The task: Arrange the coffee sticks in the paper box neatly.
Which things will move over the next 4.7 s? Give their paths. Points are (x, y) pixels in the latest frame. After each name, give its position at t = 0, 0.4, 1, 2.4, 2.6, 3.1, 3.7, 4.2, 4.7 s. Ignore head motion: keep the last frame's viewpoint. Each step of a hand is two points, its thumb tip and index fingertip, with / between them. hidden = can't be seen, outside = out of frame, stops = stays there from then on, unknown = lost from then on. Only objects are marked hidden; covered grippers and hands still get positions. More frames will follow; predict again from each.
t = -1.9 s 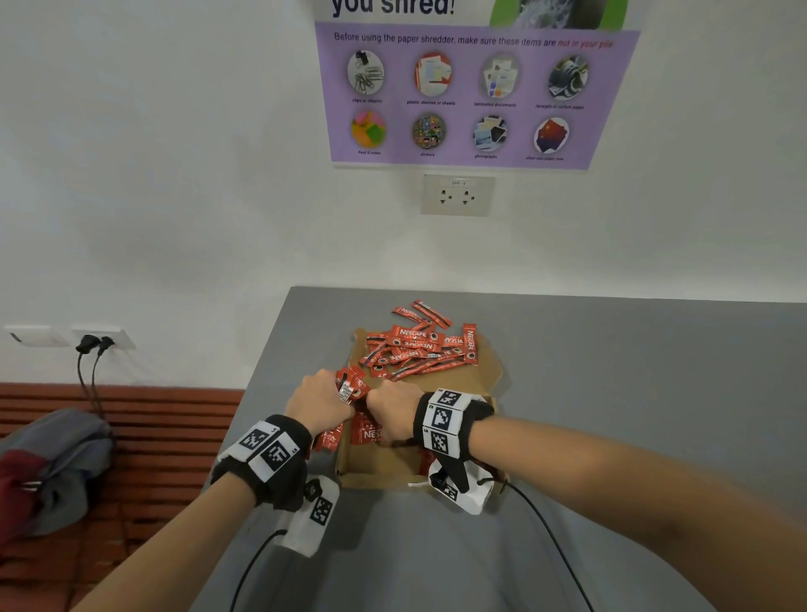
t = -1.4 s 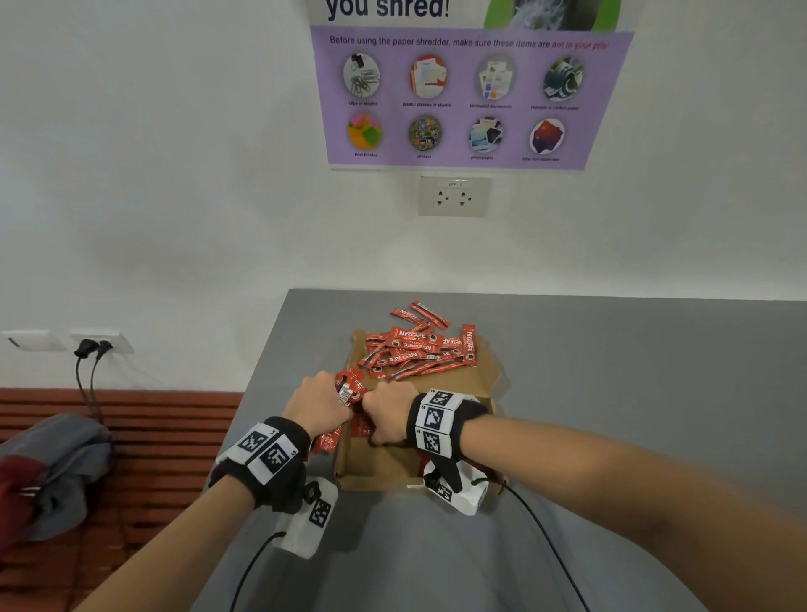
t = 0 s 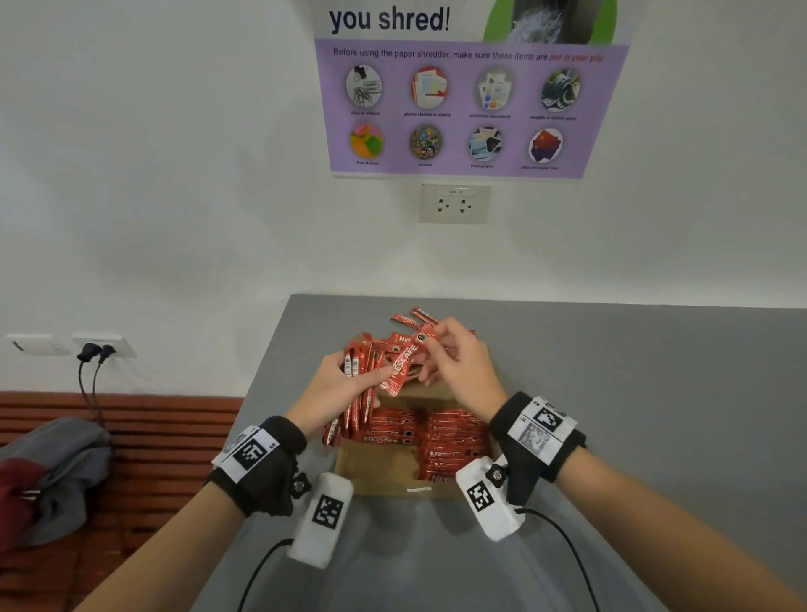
bunch of red coffee sticks: (354, 389) (365, 384) (353, 376) (342, 388) (343, 397) (345, 398) (362, 408) (345, 392) (332, 385)
red Nescafe coffee stick: (407, 360) (411, 384) (390, 382) (381, 439) (379, 440) (379, 441) (385, 443) (385, 443) hidden
red Nescafe coffee stick: hidden hidden hidden hidden hidden hidden (383, 389) (396, 381) (378, 449)
left hand: (391, 368)/(386, 362) (403, 369)/(399, 361) (391, 354)/(390, 353) (361, 408)/(352, 395) (353, 419)/(349, 411) (354, 415)/(346, 399) (405, 409)/(397, 387) (375, 375)/(369, 362) (357, 395)/(345, 392)
right hand: (425, 340)/(425, 342) (408, 360)/(403, 357) (400, 360)/(408, 362) (392, 439)/(392, 431) (393, 427)/(390, 425) (390, 443)/(394, 424) (387, 378)/(386, 374) (411, 382)/(403, 356) (392, 450)/(392, 442)

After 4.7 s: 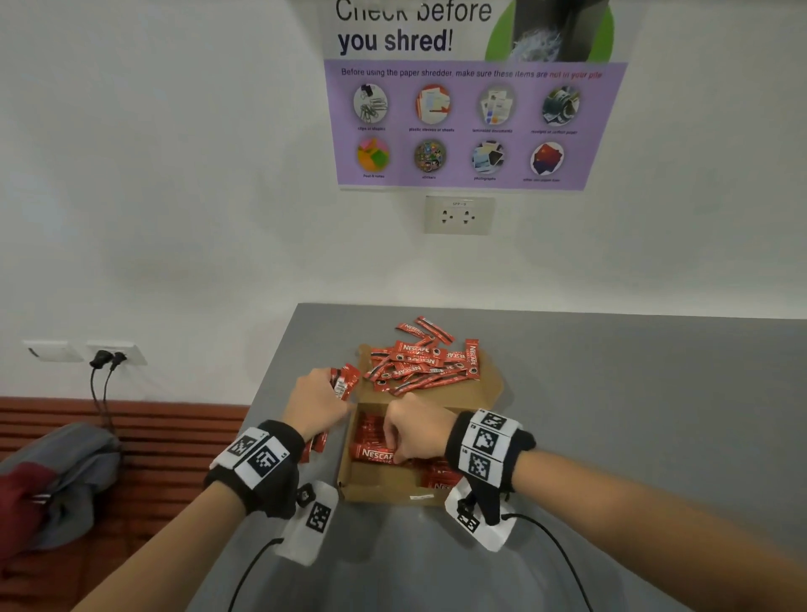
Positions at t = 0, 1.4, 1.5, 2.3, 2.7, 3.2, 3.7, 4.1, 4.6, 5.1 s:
bunch of red coffee sticks: (337, 391) (366, 416) (366, 416) (350, 409) (330, 402) (338, 418) (336, 417) (346, 412) (315, 396) (337, 411)
red Nescafe coffee stick: hidden (394, 408) (396, 410) (399, 370) (393, 440) (379, 458) (378, 462) (380, 467) (380, 467) hidden
red Nescafe coffee stick: hidden hidden hidden hidden hidden hidden hidden (390, 375) (393, 426) (372, 473)
red Nescafe coffee stick: hidden hidden hidden hidden hidden hidden hidden (394, 394) (358, 377) (375, 409)
left hand: (361, 402)/(349, 398) (400, 399)/(398, 383) (399, 397)/(396, 385) (388, 377)/(391, 382) (359, 370)/(355, 374) (371, 401)/(363, 403) (369, 396)/(361, 401) (384, 383)/(384, 397) (340, 369)/(342, 369) (359, 398)/(355, 401)
right hand: (395, 457)/(395, 449) (395, 378)/(392, 362) (400, 377)/(396, 361) (407, 366)/(401, 347) (402, 428)/(404, 423) (401, 462)/(401, 451) (387, 467)/(399, 443) (402, 373)/(398, 366) (407, 415)/(402, 411) (389, 461)/(392, 452)

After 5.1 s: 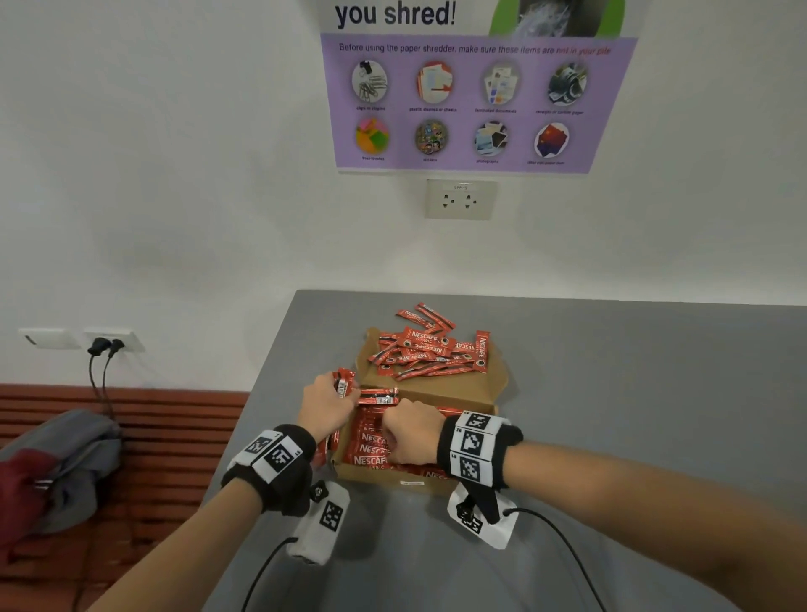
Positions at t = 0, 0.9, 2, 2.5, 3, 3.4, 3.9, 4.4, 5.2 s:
bunch of red coffee sticks: (338, 397) (338, 400) (333, 393) (349, 394) (347, 388) (355, 400) (338, 396) (343, 399) (365, 397)
red Nescafe coffee stick: (376, 396) (369, 399) (372, 393) (390, 369) (404, 366) (385, 363) (372, 447) (376, 456) (384, 463)
left hand: (360, 385)/(355, 388) (358, 388)/(357, 393) (357, 379)/(357, 379) (373, 350)/(382, 367) (379, 367)/(378, 358) (395, 378)/(390, 378) (363, 399)/(350, 398) (363, 413)/(346, 397) (405, 405)/(400, 360)
right hand: (390, 447)/(393, 439) (375, 442)/(380, 426) (375, 406)/(393, 402) (405, 371)/(401, 364) (412, 366)/(409, 357) (390, 371)/(389, 357) (386, 448)/(386, 445) (386, 452)/(385, 432) (381, 382)/(381, 379)

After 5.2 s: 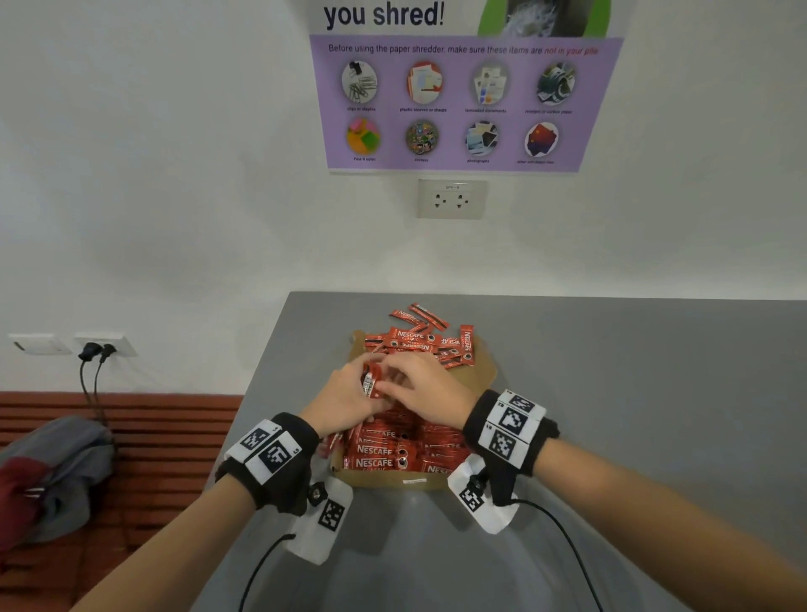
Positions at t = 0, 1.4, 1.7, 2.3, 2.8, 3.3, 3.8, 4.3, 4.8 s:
bunch of red coffee sticks: (359, 397) (354, 388) (343, 383) (343, 395) (345, 403) (345, 402) (343, 404) (343, 406) (350, 384)
red Nescafe coffee stick: hidden (395, 345) (397, 370) (374, 462) (360, 454) (364, 456) (374, 463) stops
pair of red coffee sticks: hidden (386, 568) (386, 568) (386, 568) (386, 568) (386, 568) (386, 568) (369, 564) (399, 418)
left hand: (399, 405)/(393, 360) (382, 368)/(379, 357) (363, 369)/(369, 364) (364, 412)/(354, 396) (357, 417)/(347, 407) (355, 419)/(348, 407) (356, 418)/(349, 414) (355, 424)/(344, 404) (380, 377)/(374, 381)
right hand: (375, 382)/(375, 379) (393, 366)/(390, 373) (396, 386)/(402, 381) (393, 452)/(390, 447) (372, 458)/(372, 439) (379, 453)/(376, 437) (376, 471)/(373, 467) (386, 533)/(390, 535) (411, 405)/(395, 406)

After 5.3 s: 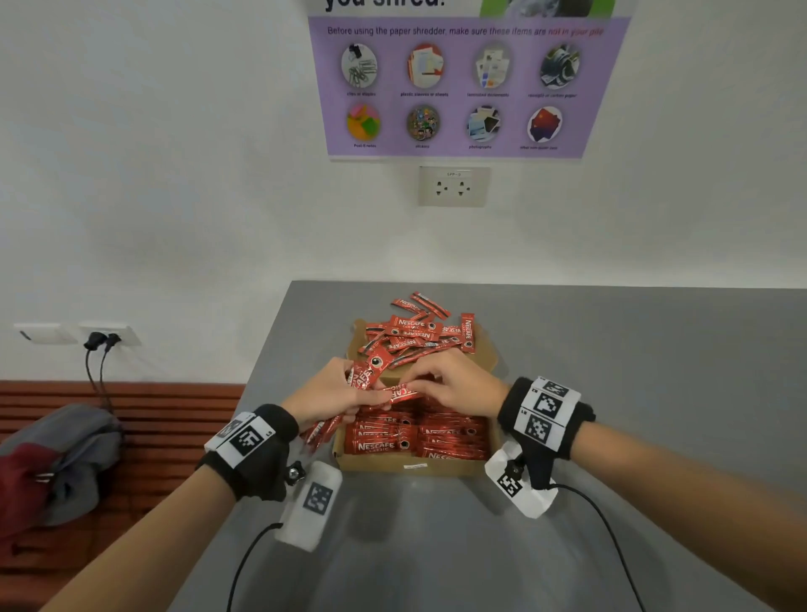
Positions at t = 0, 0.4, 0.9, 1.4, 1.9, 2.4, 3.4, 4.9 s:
bunch of red coffee sticks: (353, 389) (354, 372) (344, 371) (347, 384) (348, 383) (344, 382) (361, 382) (360, 401)
pair of red coffee sticks: (398, 395) (399, 340) (364, 435) (368, 445) (361, 441) (379, 448) (379, 448) hidden
red Nescafe coffee stick: hidden hidden hidden hidden hidden hidden (410, 364) (369, 450)
left hand: (392, 396)/(386, 398) (386, 361)/(379, 368) (361, 386)/(355, 366) (352, 401)/(352, 391) (355, 399)/(352, 392) (357, 395)/(355, 387) (383, 356)/(388, 360) (364, 429)/(365, 402)
right hand: (405, 383)/(396, 382) (395, 355)/(393, 357) (374, 434)/(376, 428) (389, 439)/(386, 439) (373, 435)/(377, 430) (376, 408)/(384, 413) (412, 343)/(414, 338) (393, 448)/(390, 450)

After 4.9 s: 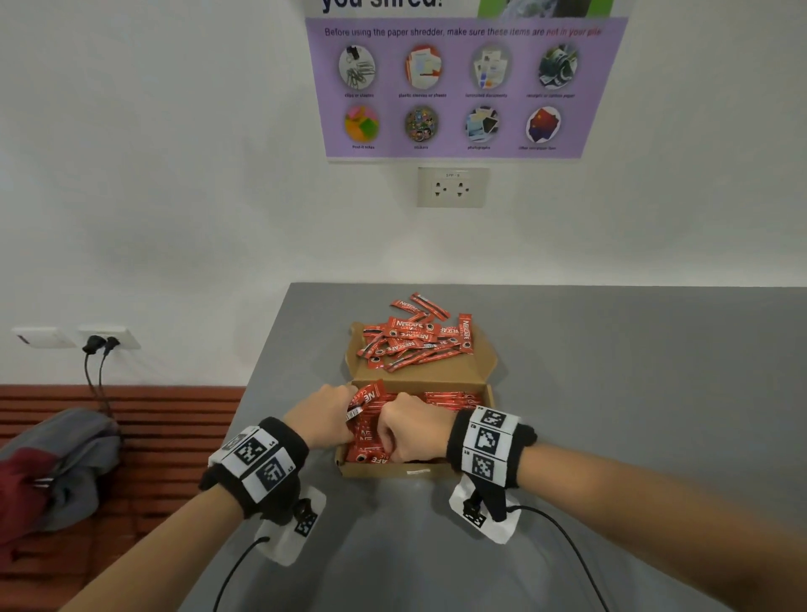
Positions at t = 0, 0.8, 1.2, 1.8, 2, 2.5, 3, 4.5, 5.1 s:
bunch of red coffee sticks: (361, 404) (366, 404) (367, 418) (365, 428) (365, 425) (366, 396) (362, 388) (329, 400) (357, 363)
red Nescafe coffee stick: hidden hidden hidden hidden hidden (384, 379) (404, 373) (381, 455) (381, 455)
left hand: (364, 432)/(365, 405) (366, 433)/(371, 400) (375, 460)/(374, 415) (371, 450)/(373, 411) (375, 457)/(374, 412) (389, 403)/(392, 396) (394, 392)/(395, 390) (352, 358)/(360, 368) (354, 331)/(372, 331)
right hand: (393, 451)/(390, 453) (392, 453)/(390, 454) (386, 448)/(386, 451) (396, 443)/(394, 450) (397, 445)/(395, 449) (388, 378)/(385, 365) (407, 367)/(409, 368) (374, 404)/(376, 406) (367, 386)/(368, 383)

